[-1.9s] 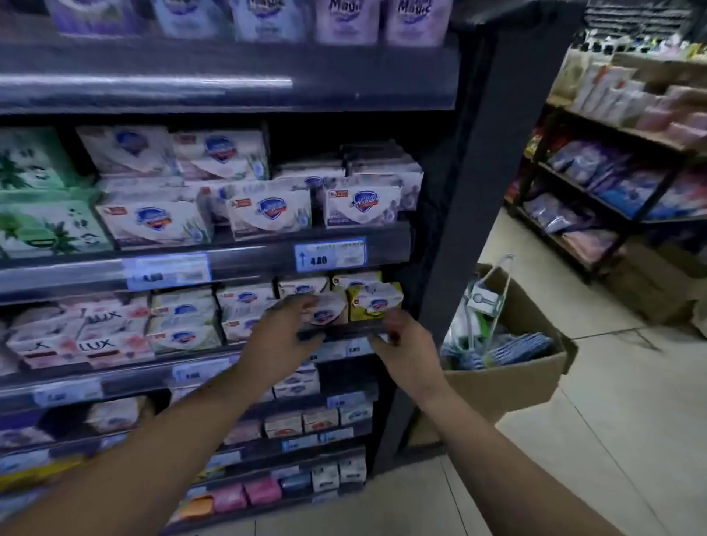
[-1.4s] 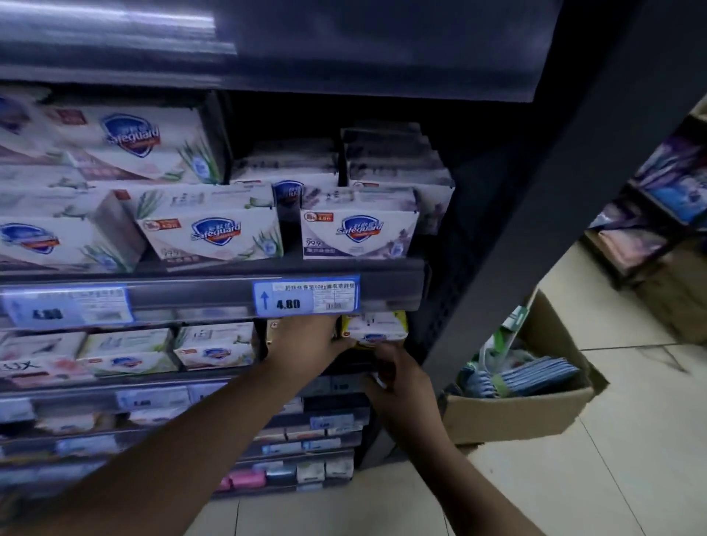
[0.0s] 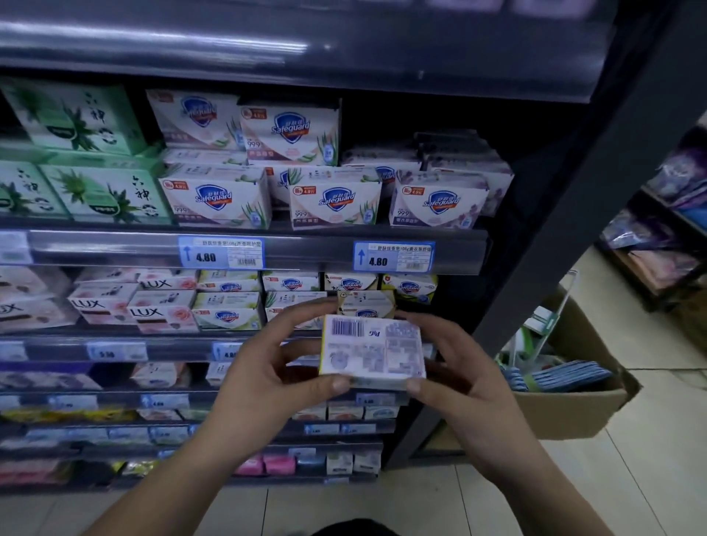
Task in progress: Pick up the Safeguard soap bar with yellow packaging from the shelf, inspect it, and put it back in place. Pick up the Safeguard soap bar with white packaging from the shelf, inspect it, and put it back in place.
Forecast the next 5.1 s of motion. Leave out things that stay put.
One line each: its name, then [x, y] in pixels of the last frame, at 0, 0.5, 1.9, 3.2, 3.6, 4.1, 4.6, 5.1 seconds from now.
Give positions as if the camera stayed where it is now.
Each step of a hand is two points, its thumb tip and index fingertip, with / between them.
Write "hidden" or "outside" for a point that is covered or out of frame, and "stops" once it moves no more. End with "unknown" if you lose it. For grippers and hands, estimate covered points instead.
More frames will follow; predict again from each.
yellow Safeguard soap box: [372, 350] [379, 326] [420, 307] stops
white and gold Safeguard soap box: [366, 305] hidden hidden [354, 336] [354, 344] [351, 346] [353, 340] [367, 301]
left hand: [346, 387]/[340, 313] [347, 354]/[345, 328] [404, 320]/[397, 286] [351, 372]/[338, 304] [332, 358]/[325, 312] [323, 357]/[317, 314] [324, 346]/[321, 323] [343, 312]/[348, 281]
right hand: [403, 377]/[404, 322] [403, 345]/[401, 331] [444, 354]/[441, 324] [374, 342]/[366, 330] [391, 336]/[377, 337] [381, 345]/[385, 311] [384, 349]/[390, 323] [391, 339]/[396, 306]

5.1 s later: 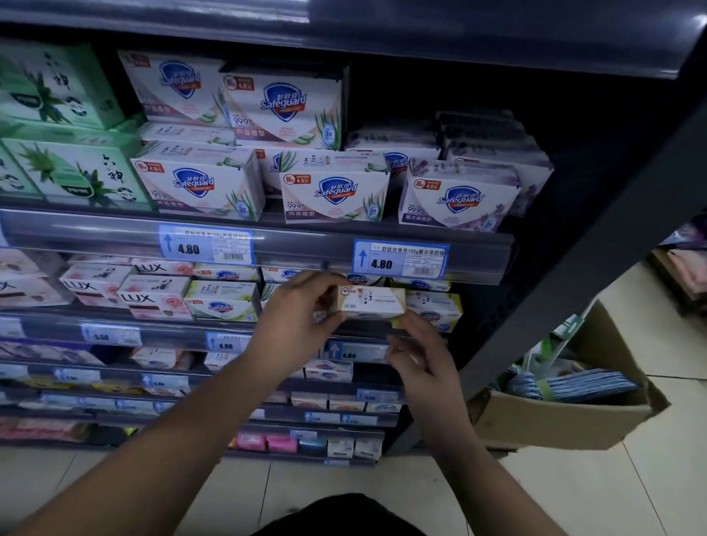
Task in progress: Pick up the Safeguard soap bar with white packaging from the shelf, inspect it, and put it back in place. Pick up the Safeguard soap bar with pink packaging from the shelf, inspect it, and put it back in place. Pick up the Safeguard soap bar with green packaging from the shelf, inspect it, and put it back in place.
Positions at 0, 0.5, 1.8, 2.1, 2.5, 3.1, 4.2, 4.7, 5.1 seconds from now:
pink Safeguard soap box: [271, 295] hidden [255, 344] [253, 351] [247, 352] [254, 353] [289, 291] [297, 302] [297, 302]
left hand: [342, 313]/[349, 280] [339, 315]/[341, 284] [217, 352]/[222, 313] [237, 399]/[217, 297] [198, 352]/[216, 314] [219, 363]/[240, 332] [260, 297]/[254, 276] [265, 325]/[269, 286] [216, 316]/[219, 281]
right hand: [393, 347]/[401, 311] [411, 359]/[414, 337] [290, 340]/[299, 335] [289, 356]/[277, 348] [289, 350]/[285, 335] [241, 383]/[292, 315] [338, 348]/[328, 331] [345, 345]/[340, 335] [320, 340]/[314, 330]

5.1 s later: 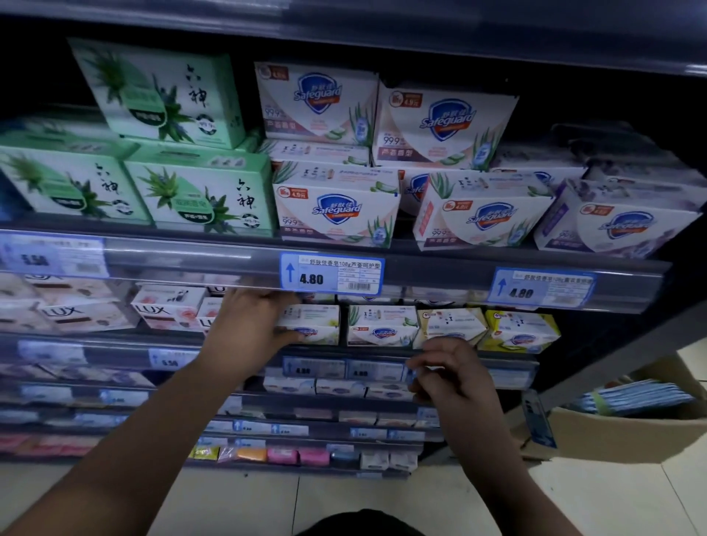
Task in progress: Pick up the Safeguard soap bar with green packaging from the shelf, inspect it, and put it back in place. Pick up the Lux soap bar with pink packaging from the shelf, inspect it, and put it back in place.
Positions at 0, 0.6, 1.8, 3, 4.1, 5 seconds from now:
green Safeguard soap box: [308, 324] [334, 403] [174, 389] [265, 400] [302, 328] [302, 324]
pink Lux soap box: [210, 315] [210, 315] [210, 315] [210, 315] hidden [183, 390]
left hand: [298, 341]/[296, 302] [332, 397]/[320, 362] [149, 381]/[188, 361] [246, 405]/[244, 371] [292, 340]/[294, 302] [174, 379]/[175, 337]
right hand: [424, 369]/[419, 358] [365, 400]/[368, 343] [216, 408]/[232, 369] [319, 416]/[323, 393] [374, 416]/[369, 406] [217, 389]/[232, 352]

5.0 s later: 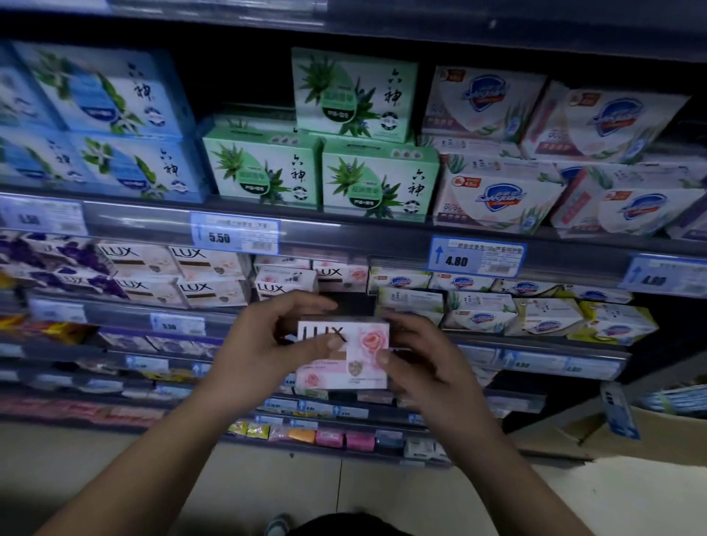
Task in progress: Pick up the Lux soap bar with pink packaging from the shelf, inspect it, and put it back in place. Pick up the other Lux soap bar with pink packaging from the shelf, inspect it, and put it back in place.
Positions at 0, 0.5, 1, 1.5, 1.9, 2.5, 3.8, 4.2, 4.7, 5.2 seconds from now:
pink Lux soap box: [342, 355] [337, 346] [377, 337] [379, 356] [384, 351] [339, 327] [351, 293] stops
pink Lux soap box: [285, 284] [285, 284] [285, 284] [285, 284] [285, 284] [285, 284] [285, 284] [276, 287] [293, 319] [332, 332]
left hand: [345, 343]/[335, 308] [329, 360]/[316, 324] [357, 370]/[343, 312] [335, 338]/[349, 322] [387, 376]/[361, 312] [319, 335]/[309, 305] [271, 334]/[259, 289] [267, 327]/[262, 290] [265, 327]/[260, 321] [285, 333]/[297, 320]
right hand: [375, 355]/[379, 324] [360, 366]/[372, 333] [399, 350]/[420, 312] [436, 344]/[412, 346] [407, 373]/[409, 360] [381, 352]/[376, 318] [291, 334]/[293, 299] [290, 332]/[297, 295] [318, 332]/[320, 321] [364, 347]/[361, 329]

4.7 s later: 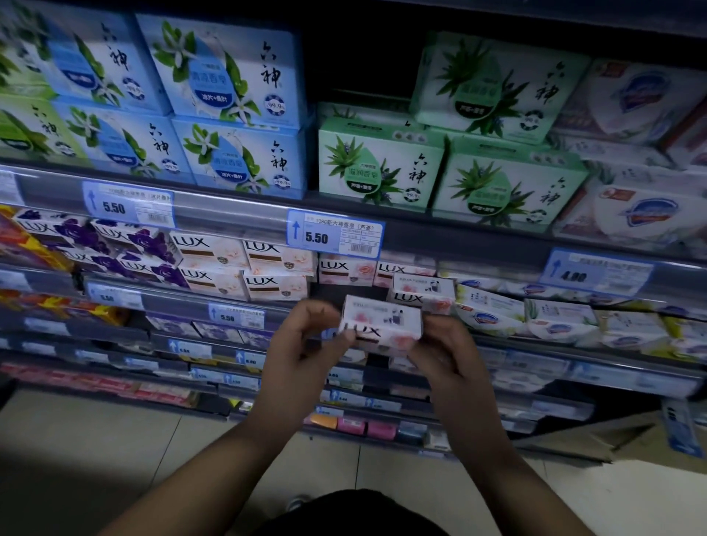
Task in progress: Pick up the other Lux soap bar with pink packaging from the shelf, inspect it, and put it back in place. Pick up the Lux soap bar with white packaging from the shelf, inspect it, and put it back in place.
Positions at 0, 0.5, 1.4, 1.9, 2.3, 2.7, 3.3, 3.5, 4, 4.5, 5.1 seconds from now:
pink Lux soap box: [380, 325] [423, 342] [451, 367] [444, 340] [366, 320] [354, 296] [343, 291] stops
white Lux soap box: [279, 259] [279, 259] [279, 259] [279, 259] [279, 259] [279, 259] [279, 259] [279, 259] [277, 274] [277, 353] [271, 357]
left hand: [351, 332]/[343, 325] [376, 341]/[387, 327] [403, 328]/[421, 362] [400, 350]/[397, 325] [333, 337]/[340, 326] [327, 320]/[328, 292] [289, 330]/[295, 294] [251, 318]/[255, 291] [218, 324]/[222, 297] [260, 349]/[269, 338] [233, 359]/[256, 321]
right hand: [405, 341]/[408, 329] [453, 359]/[448, 339] [502, 359]/[474, 361] [468, 359]/[477, 330] [398, 356]/[399, 312] [365, 343]/[381, 297] [348, 326]/[348, 300] [291, 282]/[306, 246] [300, 296]/[309, 279] [321, 362]/[327, 345] [312, 359]/[320, 337]

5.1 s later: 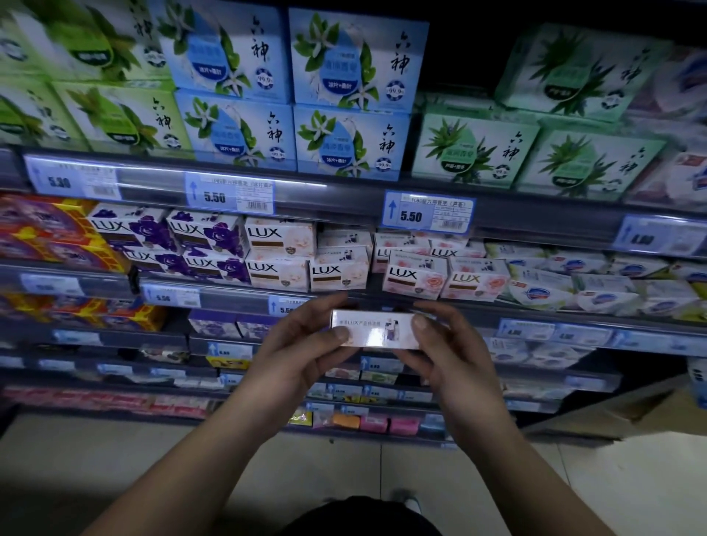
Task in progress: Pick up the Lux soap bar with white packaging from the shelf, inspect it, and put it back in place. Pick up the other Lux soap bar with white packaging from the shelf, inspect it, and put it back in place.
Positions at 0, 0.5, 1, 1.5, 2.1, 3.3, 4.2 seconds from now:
white Lux soap box: [376, 329] [378, 317] [382, 309] [383, 301] [365, 245] [356, 242] [356, 242]
white Lux soap box: [279, 238] [279, 238] [279, 238] [279, 238] [279, 238] [279, 238] [324, 298]
left hand: [340, 334]/[345, 302] [350, 346]/[344, 298] [340, 326]/[346, 295] [373, 326]/[356, 288] [342, 277]/[333, 239] [277, 280]/[246, 237] [292, 306]/[282, 304]
right hand: [419, 328]/[413, 310] [445, 311]/[404, 323] [408, 348]/[423, 287] [404, 338]/[403, 300] [391, 273]/[397, 236] [296, 306]/[295, 263] [342, 314]/[348, 273]

